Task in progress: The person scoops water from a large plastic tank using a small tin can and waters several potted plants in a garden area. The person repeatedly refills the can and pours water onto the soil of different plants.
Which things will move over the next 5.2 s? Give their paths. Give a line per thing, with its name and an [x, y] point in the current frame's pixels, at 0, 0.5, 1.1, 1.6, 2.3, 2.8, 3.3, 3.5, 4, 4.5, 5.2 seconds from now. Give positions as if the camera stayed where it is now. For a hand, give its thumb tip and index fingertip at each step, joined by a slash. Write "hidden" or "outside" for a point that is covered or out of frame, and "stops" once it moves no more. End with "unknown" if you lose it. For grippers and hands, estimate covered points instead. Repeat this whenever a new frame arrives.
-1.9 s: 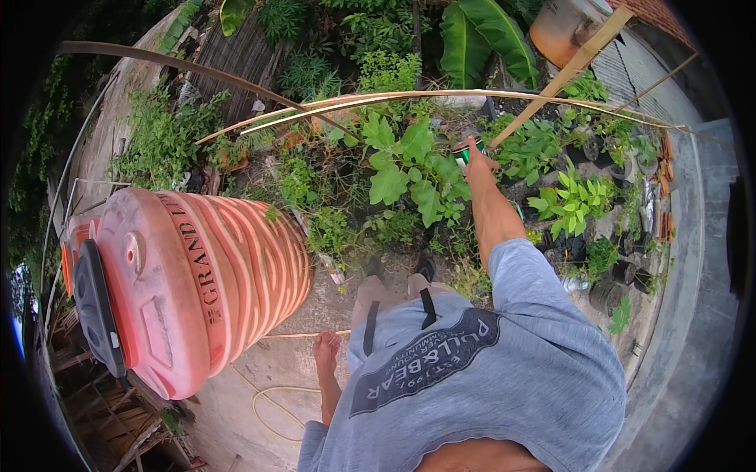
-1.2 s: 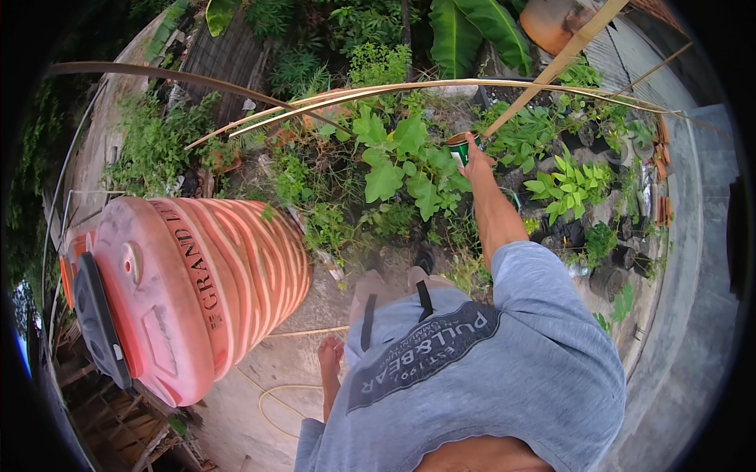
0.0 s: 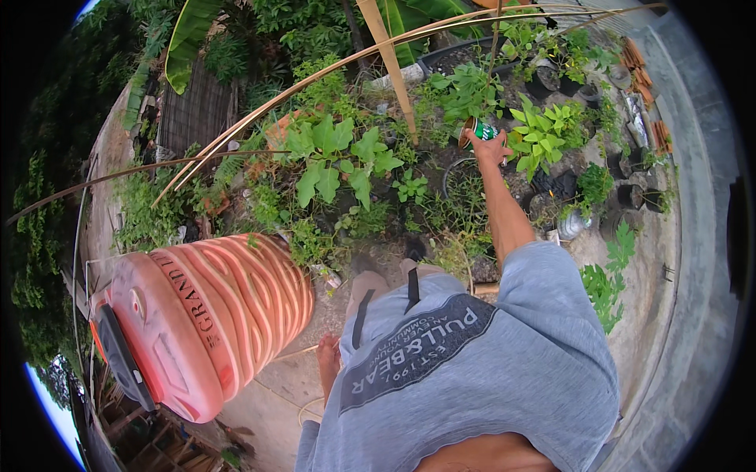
small green tin can: [478, 133] [477, 105] [471, 90] [470, 180] [401, 245] [340, 312] [271, 415] [259, 427] [261, 385] [216, 381] [162, 397]
left hand: [329, 334]/[330, 333] [335, 341]/[336, 339] [334, 357]/[336, 355] [320, 358]/[330, 351] [373, 402]/[379, 401] [400, 421]/[403, 415] [352, 457]/[353, 447] [335, 450]/[342, 442] [294, 458]/[298, 455] [251, 447]/[257, 444] [162, 405]/[166, 399]
right hand: [467, 134]/[505, 133] [460, 108]/[497, 98] [457, 103]/[481, 81] [475, 172]/[484, 195] [404, 241]/[410, 240] [333, 319]/[345, 292] [269, 420]/[261, 402] [256, 431]/[250, 415] [252, 388]/[262, 374] [209, 383]/[220, 373] [157, 395]/[164, 389]

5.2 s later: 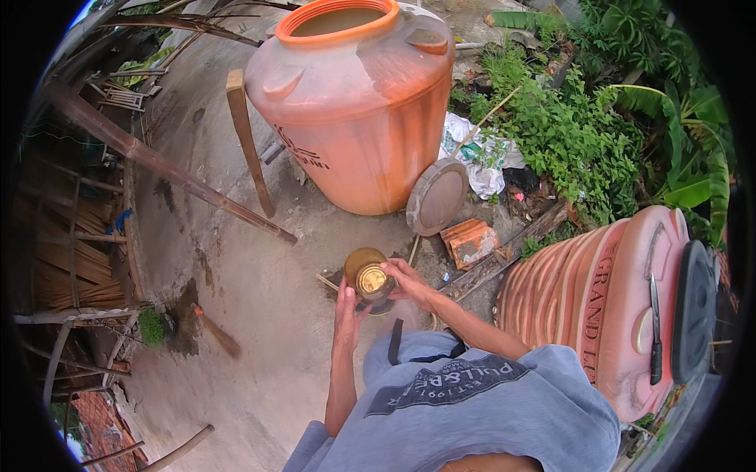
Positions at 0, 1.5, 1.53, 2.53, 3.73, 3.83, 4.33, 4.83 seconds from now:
small green tin can: [369, 275] [348, 3] outside [376, 40] [378, 29] [376, 29] [378, 39] [375, 36]
left hand: [348, 288]/[348, 277] [346, 22]/[338, 18] [346, 17]/[337, 14] [379, 36]/[377, 35] [381, 22]/[377, 20] [380, 23]/[376, 21] [380, 37]/[375, 36] [378, 34]/[372, 33]
right hand: [384, 264]/[386, 264] [382, 18]/[385, 18] [382, 18]/[384, 18] [331, 39]/[336, 36] [370, 66]/[394, 55] [367, 65]/[391, 54] [360, 65]/[383, 50] [360, 65]/[387, 52]

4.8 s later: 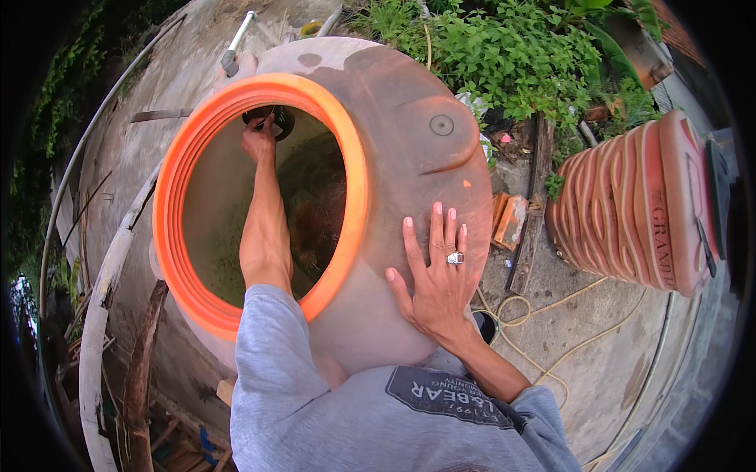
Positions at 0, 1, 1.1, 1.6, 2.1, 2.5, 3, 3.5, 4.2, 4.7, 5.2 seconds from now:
small green tin can: [270, 122] [273, 119] [275, 121] [276, 120] [275, 123] [270, 161] [258, 156] [557, 302] [478, 379] [491, 396] [537, 320]
left hand: [272, 117]/[262, 120] [275, 112]/[266, 117] [275, 113]/[266, 118] [277, 112]/[267, 117] [277, 121]/[268, 123] [260, 172]/[251, 173] [232, 207]/[221, 208] [527, 317]/[532, 310] [481, 326]/[478, 324] [476, 323]/[472, 318] [508, 309]/[513, 296]
right hand: [395, 271]/[416, 218] [404, 324]/[413, 309] [418, 368]/[426, 355] [436, 293]/[438, 312] [408, 259]/[422, 279] [404, 242]/[413, 265] [418, 259]/[407, 180] [557, 331]/[566, 299] [474, 380]/[483, 391] [477, 389]/[497, 397] [540, 324]/[540, 329]

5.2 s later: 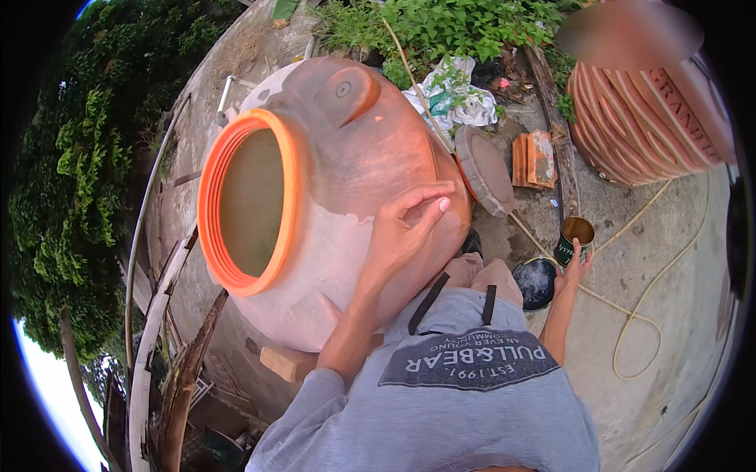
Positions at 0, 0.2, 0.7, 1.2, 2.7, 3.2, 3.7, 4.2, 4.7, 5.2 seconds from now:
small green tin can: [574, 241] [455, 115] [223, 208] [271, 169] [274, 154] stops
left hand: [443, 205]/[450, 192] [316, 197]/[311, 175] [203, 226]/[223, 212] [255, 163]/[271, 167] [251, 154]/[262, 153] stops
right hand: [576, 242]/[584, 251] [473, 143]/[488, 119] [231, 221]/[245, 180] [241, 238]/[269, 244] [252, 216]/[273, 232] [258, 214]/[279, 227] [256, 223]/[276, 236] [257, 219]/[278, 231] [252, 208]/[274, 221] [249, 212]/[273, 222]

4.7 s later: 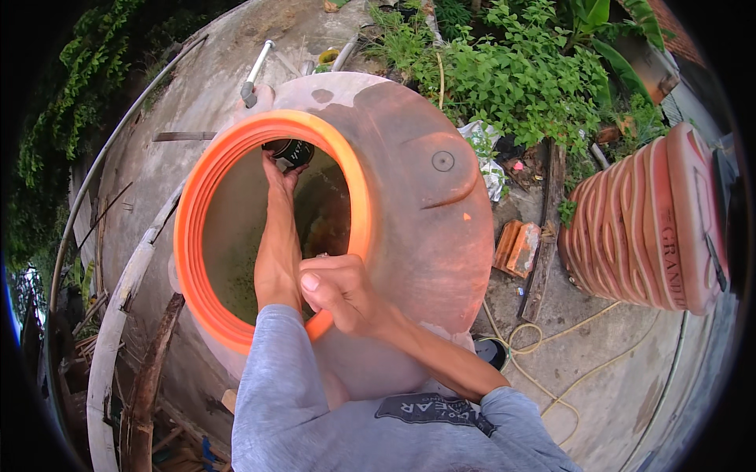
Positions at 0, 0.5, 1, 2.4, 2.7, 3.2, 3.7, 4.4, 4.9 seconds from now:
small green tin can: [289, 153] [290, 154] [283, 166] [558, 373] [513, 404] [490, 432] [539, 390] [230, 241] [281, 171]
left hand: [270, 150]/[277, 149] [268, 146]/[277, 144] [263, 169]/[270, 164] [575, 354]/[576, 332] [550, 333]/[552, 310] [524, 310]/[525, 268] [451, 328]/[455, 273] [193, 235]/[229, 210] [271, 152]/[277, 166]
right hand: [315, 289]/[332, 307] [305, 291]/[328, 307] [306, 260]/[325, 282] [554, 390]/[570, 371] [510, 411]/[519, 410] [485, 422]/[496, 439] [531, 385]/[548, 395] [251, 330]/[275, 264] [271, 312]/[300, 328]

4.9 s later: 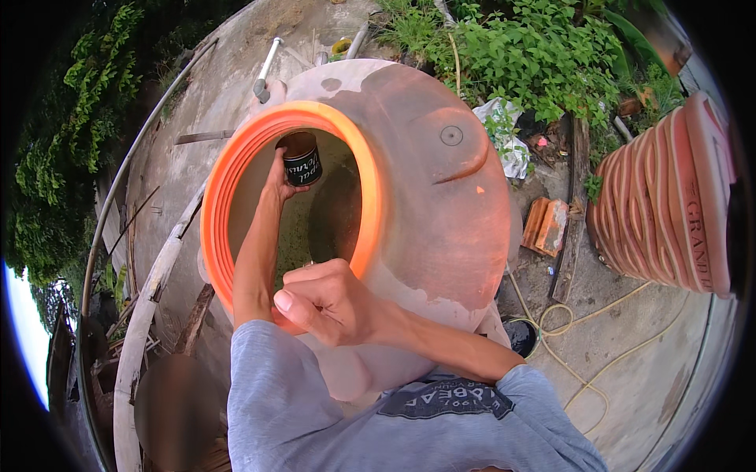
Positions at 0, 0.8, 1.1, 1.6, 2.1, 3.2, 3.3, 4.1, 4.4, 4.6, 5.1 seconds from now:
small green tin can: [300, 159] hidden hidden hidden [314, 141] [316, 138] [318, 137] [319, 138] [319, 138] [315, 139] [301, 155]
right hand: [282, 286]/[314, 302] [299, 256]/[321, 278] [314, 238]/[331, 264] [320, 225]/[340, 258] [339, 242]/[356, 270] [455, 248]/[450, 285] [457, 248]/[452, 285] [453, 237]/[446, 275] [451, 235]/[444, 273] [451, 236]/[444, 274] [443, 224]/[439, 262]

